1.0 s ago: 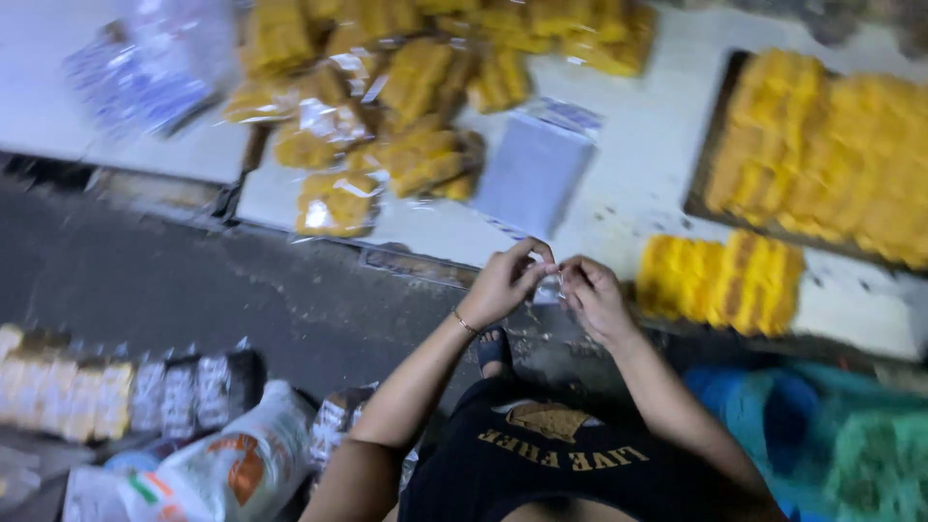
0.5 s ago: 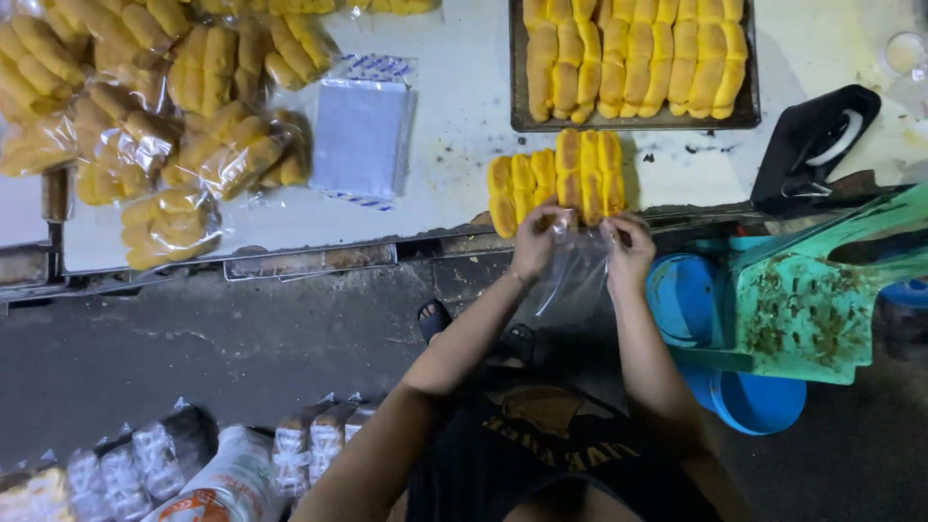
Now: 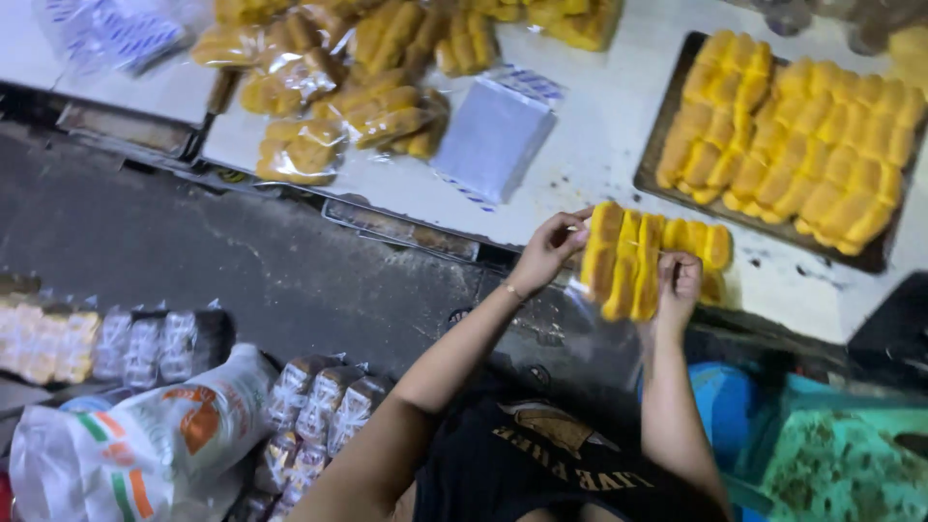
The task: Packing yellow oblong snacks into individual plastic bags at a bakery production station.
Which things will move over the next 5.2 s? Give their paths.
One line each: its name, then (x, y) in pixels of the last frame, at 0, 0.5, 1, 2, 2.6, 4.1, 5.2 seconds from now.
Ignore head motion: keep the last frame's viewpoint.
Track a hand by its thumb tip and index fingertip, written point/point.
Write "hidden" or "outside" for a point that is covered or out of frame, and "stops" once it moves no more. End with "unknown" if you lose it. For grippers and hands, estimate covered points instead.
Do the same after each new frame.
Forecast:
block of yellow rolls: (621, 261) outside hidden hidden hidden hidden hidden
block of yellow rolls: (622, 243) (622, 243) (622, 243) (622, 243) (527, 230) hidden hidden
clear plastic bag: (615, 276) outside hidden hidden hidden hidden hidden
clear plastic bag: hidden (474, 128) (506, 154) (597, 334) (527, 241) hidden hidden
left hand: (589, 233)/(588, 228) outside (511, 147)/(510, 147) (594, 267)/(588, 265) (492, 202)/(492, 198) (659, 274)/(653, 273) (459, 12)/outside
right hand: (672, 256)/(672, 257) (466, 125)/(464, 119) (523, 151)/(527, 135) (637, 293)/(635, 298) (577, 207)/(576, 209) (703, 294)/(710, 295) (497, 37)/outside

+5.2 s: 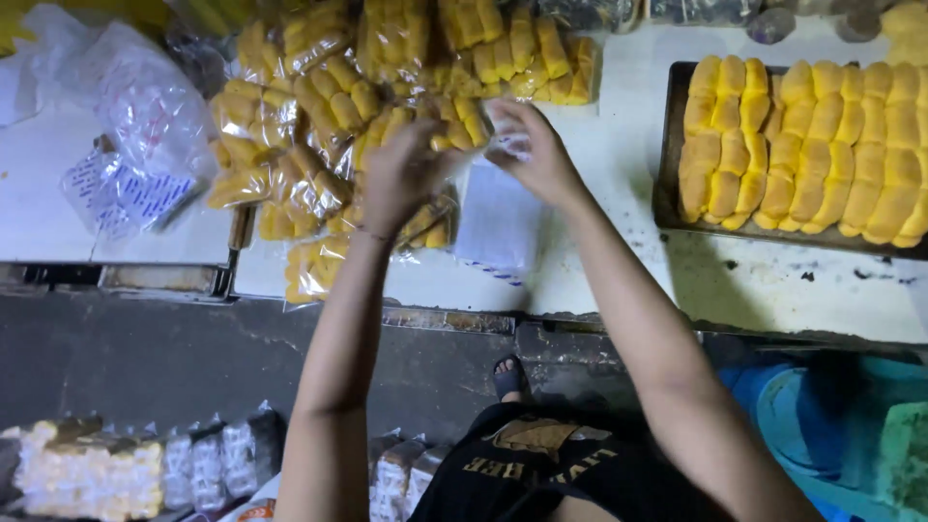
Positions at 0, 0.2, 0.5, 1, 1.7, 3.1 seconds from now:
clear plastic bag: (496, 203) (501, 188) (524, 190) (510, 209) stops
block of yellow rolls: (721, 177) (721, 177) (721, 177) (740, 169) (743, 264) (716, 257)
block of yellow rolls: (805, 183) (805, 183) (805, 183) (805, 183) (805, 183) (883, 161)
left hand: (455, 147)/(442, 124) (519, 124)/(503, 128) (555, 217)/(544, 217) (605, 181)/(621, 165) (716, 259)/(708, 242) (852, 155)/(885, 139)
right hand: (493, 153)/(503, 109) (605, 212)/(607, 195) (780, 294)/(776, 289) (674, 173)/(696, 148) (778, 262)/(767, 239) (920, 197)/outside

